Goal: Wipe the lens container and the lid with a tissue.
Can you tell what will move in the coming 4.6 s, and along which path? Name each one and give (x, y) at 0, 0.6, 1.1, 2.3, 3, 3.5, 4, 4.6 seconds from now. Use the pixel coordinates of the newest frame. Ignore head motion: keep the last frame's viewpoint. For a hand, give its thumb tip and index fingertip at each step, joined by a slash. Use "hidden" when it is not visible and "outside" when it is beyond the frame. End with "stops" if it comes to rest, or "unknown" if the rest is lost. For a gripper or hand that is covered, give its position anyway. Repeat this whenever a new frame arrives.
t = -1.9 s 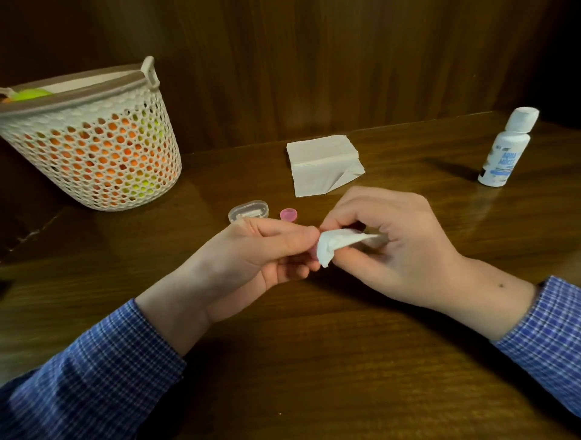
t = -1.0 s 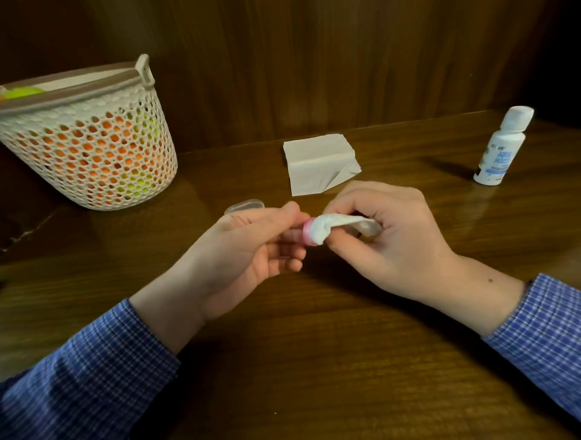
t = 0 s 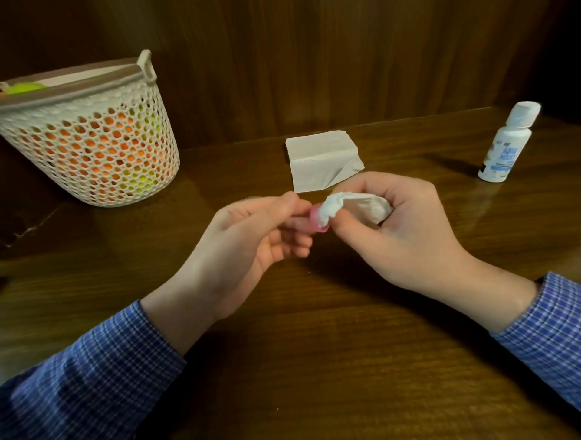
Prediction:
small crumpled white tissue: (350, 205) (345, 210) (347, 213) (347, 210) (377, 181) (390, 171) (371, 186) (248, 155)
pink lens case lid: (318, 219) (315, 224) (315, 229) (314, 223) (318, 200) (334, 204) stops
left hand: (306, 201)/(324, 215) (316, 225)/(317, 210) (313, 214)/(330, 238) (314, 237)/(321, 210) (320, 206)/(318, 190) (343, 206)/(337, 207) (354, 171)/(351, 186) (234, 161)/(232, 156)
right hand: (322, 210)/(321, 213) (316, 215)/(318, 221) (321, 217)/(317, 216) (314, 222)/(317, 221) (350, 182)/(357, 173) (363, 171)/(380, 166) (341, 195)/(352, 184) (334, 206)/(330, 200)

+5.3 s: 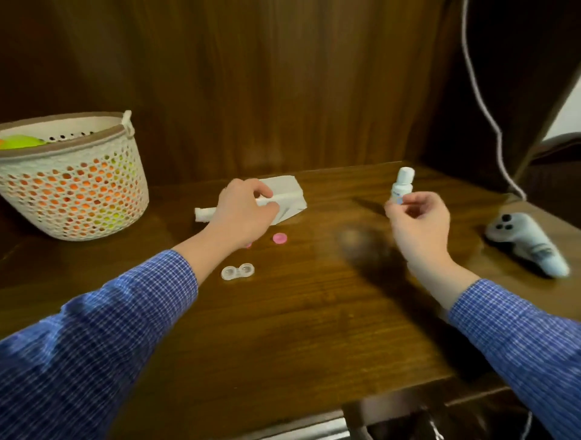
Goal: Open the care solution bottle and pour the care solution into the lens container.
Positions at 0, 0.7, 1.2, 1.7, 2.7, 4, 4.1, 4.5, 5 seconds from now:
white care solution bottle: (401, 191) (373, 193) (268, 249) (263, 273) (265, 269) (259, 250) (255, 246) (285, 221) (288, 234)
left hand: (273, 201)/(273, 192) (307, 214)/(310, 208) (234, 221)/(247, 208) (241, 238)/(249, 228) (231, 233)/(239, 215) (239, 228)/(236, 226) (235, 221)/(230, 218) (235, 273)/(228, 228) (242, 284)/(235, 235)
right hand: (389, 201)/(402, 196) (359, 197)/(374, 188) (250, 236)/(242, 241) (243, 232)/(231, 265) (253, 235)/(231, 259) (260, 234)/(239, 246) (257, 240)/(238, 243) (295, 205)/(271, 225) (291, 215)/(270, 226)

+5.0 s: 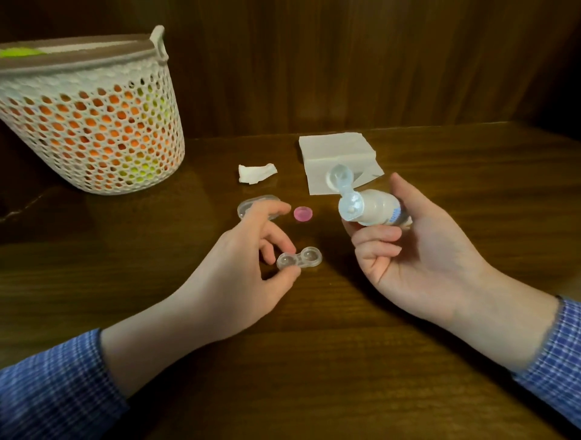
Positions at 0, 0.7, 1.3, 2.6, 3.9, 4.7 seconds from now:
white care solution bottle: (375, 208) (377, 227) (376, 229) (375, 230) (379, 223) (374, 228)
clear double-well lens container: (300, 259) (333, 307) (332, 316) (334, 316) (333, 313) (337, 296)
left hand: (302, 272)/(296, 203) (337, 313)/(328, 220) (336, 312)/(324, 222) (339, 312)/(327, 227) (336, 307)/(324, 226) (328, 302)/(318, 228)
right hand: (389, 178)/(346, 193) (364, 206)/(340, 217) (355, 209)/(347, 212) (354, 210)/(346, 204) (360, 199)/(354, 205) (348, 204)/(349, 209)

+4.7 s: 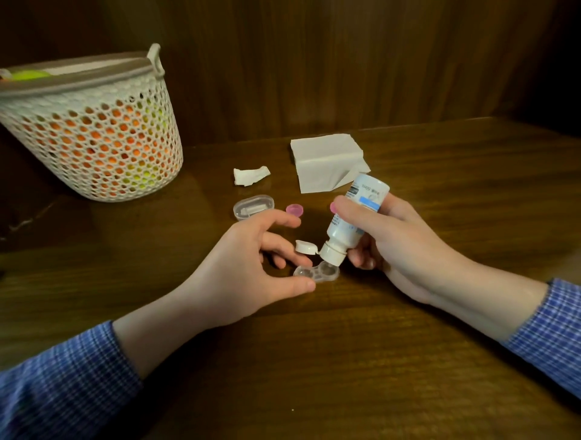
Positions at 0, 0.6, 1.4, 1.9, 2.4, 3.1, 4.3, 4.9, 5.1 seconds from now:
white care solution bottle: (355, 218) (354, 217) (356, 215) (356, 216) (358, 212) (355, 216) (377, 200) stops
clear double-well lens container: (317, 273) (316, 273) (316, 271) (316, 273) (316, 271) (316, 273) (308, 274) (325, 271) (329, 265)
left hand: (316, 287)/(306, 221) (316, 284)/(306, 222) (318, 281)/(306, 223) (315, 286)/(307, 224) (315, 280)/(306, 222) (315, 283)/(306, 222) (293, 299)/(313, 216) (321, 289)/(316, 217) (336, 284)/(319, 208)
right hand: (330, 197)/(333, 202) (332, 196)/(331, 200) (334, 194)/(329, 197) (334, 193)/(328, 198) (337, 190)/(330, 204) (332, 193)/(327, 199) (361, 172)/(361, 190) stops

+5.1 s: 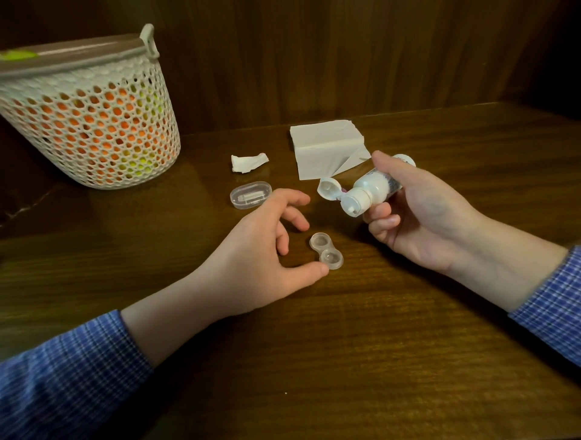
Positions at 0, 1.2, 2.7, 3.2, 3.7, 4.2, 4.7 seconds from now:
white care solution bottle: (379, 185) (367, 190) (368, 189) (369, 190) (369, 190) (368, 189) (381, 181)
left hand: (332, 269)/(316, 193) (328, 249)/(317, 195) stops
right hand: (365, 156)/(362, 178) (343, 166)/(343, 169) (345, 165)/(345, 172) (345, 167)/(345, 168) (344, 165)/(346, 167) (345, 165)/(345, 165) (364, 150)/(369, 171)

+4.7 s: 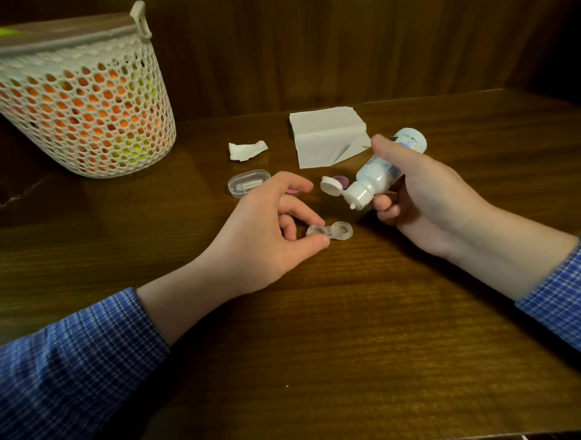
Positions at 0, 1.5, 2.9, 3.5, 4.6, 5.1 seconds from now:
white care solution bottle: (385, 168) (373, 176) stops
right hand: (368, 136)/(372, 158) (348, 152)/(351, 154) (353, 146)/(357, 154) stops

